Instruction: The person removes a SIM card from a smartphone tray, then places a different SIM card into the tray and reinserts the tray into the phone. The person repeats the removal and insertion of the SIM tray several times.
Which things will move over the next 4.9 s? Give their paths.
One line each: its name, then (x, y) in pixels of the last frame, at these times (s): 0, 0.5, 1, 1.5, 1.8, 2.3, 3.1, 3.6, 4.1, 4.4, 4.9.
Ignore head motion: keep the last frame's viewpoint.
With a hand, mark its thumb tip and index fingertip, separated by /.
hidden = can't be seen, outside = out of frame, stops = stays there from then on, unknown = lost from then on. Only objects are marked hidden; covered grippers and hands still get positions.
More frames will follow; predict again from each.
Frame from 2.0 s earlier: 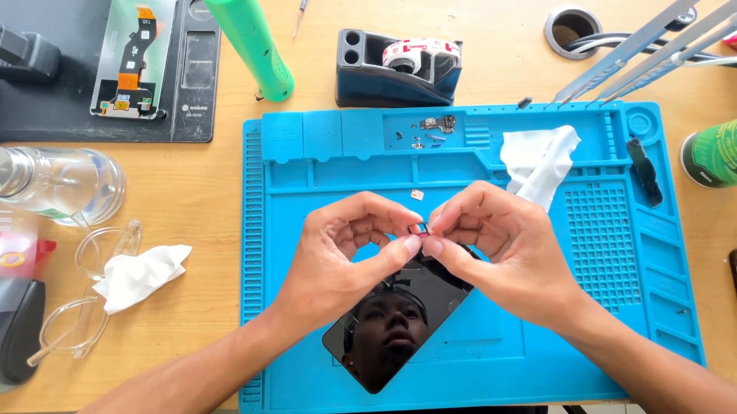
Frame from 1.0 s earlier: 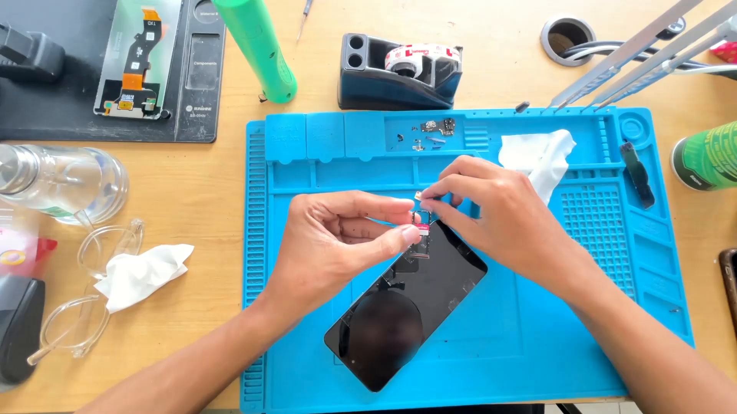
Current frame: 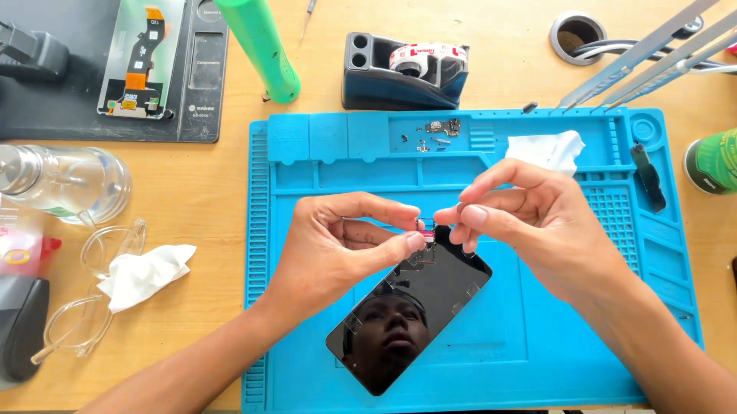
black SIM tray: (425, 231) (426, 232) (428, 235) (428, 236) (432, 245) (416, 225) (422, 227) (425, 228) (417, 229) (417, 227) (422, 225)
small white SIM card: (449, 211) (444, 219) (436, 226) (427, 221) (422, 219) (412, 213) (412, 222) stops
left hand: (421, 241)/(418, 222) (422, 241)/(418, 224) (425, 245)/(422, 233) (427, 248)/(428, 235) (428, 254)/(429, 241) (406, 220)/(401, 215) (414, 230)/(408, 221) (406, 225)/(402, 221) (409, 229)/(398, 228) (410, 229)/(399, 226) (413, 223)/(400, 226)
right hand: (465, 214)/(468, 207) (455, 227)/(453, 216) (441, 231)/(448, 219) (434, 237)/(435, 230) (435, 237)/(438, 236) (432, 240)/(428, 230) (441, 230)/(434, 226) (425, 249)/(429, 214) (437, 238)/(428, 227) (437, 236)/(431, 226) (439, 232)/(432, 220)

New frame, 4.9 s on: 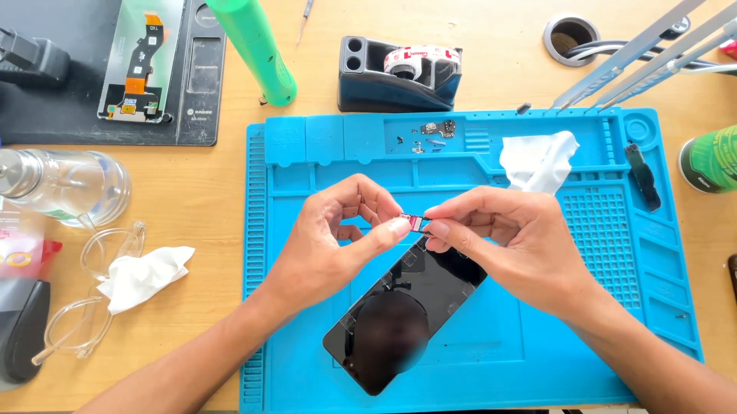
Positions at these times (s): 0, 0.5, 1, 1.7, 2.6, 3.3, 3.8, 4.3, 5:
black smartphone: (404, 312) (404, 312) (404, 312) (425, 302) (361, 176) (346, 171) (349, 174) (351, 177) (354, 180)
black SIM tray: (417, 224) (415, 227) (418, 224) (485, 161) (522, 142) (422, 243) (420, 243) (418, 246) (416, 249)
small white SIM card: (403, 223) (405, 222) (408, 222) (473, 158) (511, 138) (410, 243) (408, 242) (408, 246) (405, 249)
left hand: (408, 223)/(395, 225) (406, 224)/(393, 230) (388, 212)/(399, 218) (411, 358)/(431, 240) (376, 192)/(371, 146) (389, 209)/(350, 144) (393, 211)/(348, 141) (394, 212)/(360, 151) (398, 213)/(363, 147)
right hand: (433, 232)/(427, 219) (432, 234)/(426, 224) (437, 229)/(430, 221) (501, 157)/(501, 157) (541, 141)/(541, 141) (436, 245)/(435, 238) (435, 244)/(431, 237) (432, 248)/(428, 239) (425, 253)/(421, 242)

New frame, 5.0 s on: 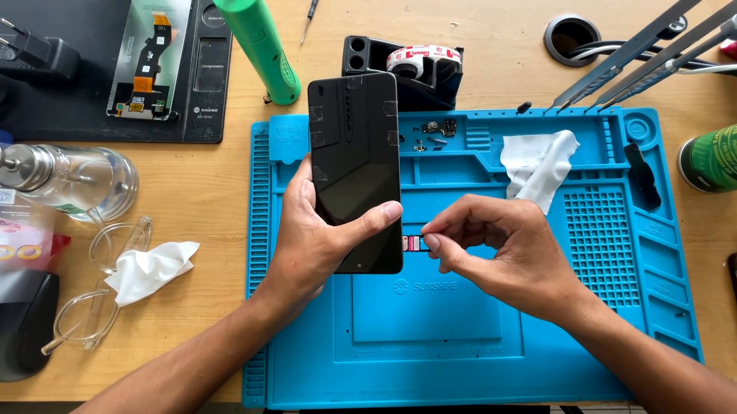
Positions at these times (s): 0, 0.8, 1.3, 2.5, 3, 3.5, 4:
black smartphone: (356, 174) (349, 169) (356, 169) (350, 169) (341, 164) (341, 164) (316, 160)
left hand: (399, 207)/(365, 143) (395, 205)/(350, 142) (408, 217)/(361, 153) (408, 224)/(350, 147) (400, 223)/(294, 150) (402, 223)/(309, 145) (395, 219)/(320, 160)
right hand: (425, 247)/(421, 236) (426, 246)/(414, 232) (419, 239)/(419, 229) (426, 244)/(422, 230) (440, 235)/(437, 222) (435, 240)/(434, 226) (409, 277)/(421, 229)

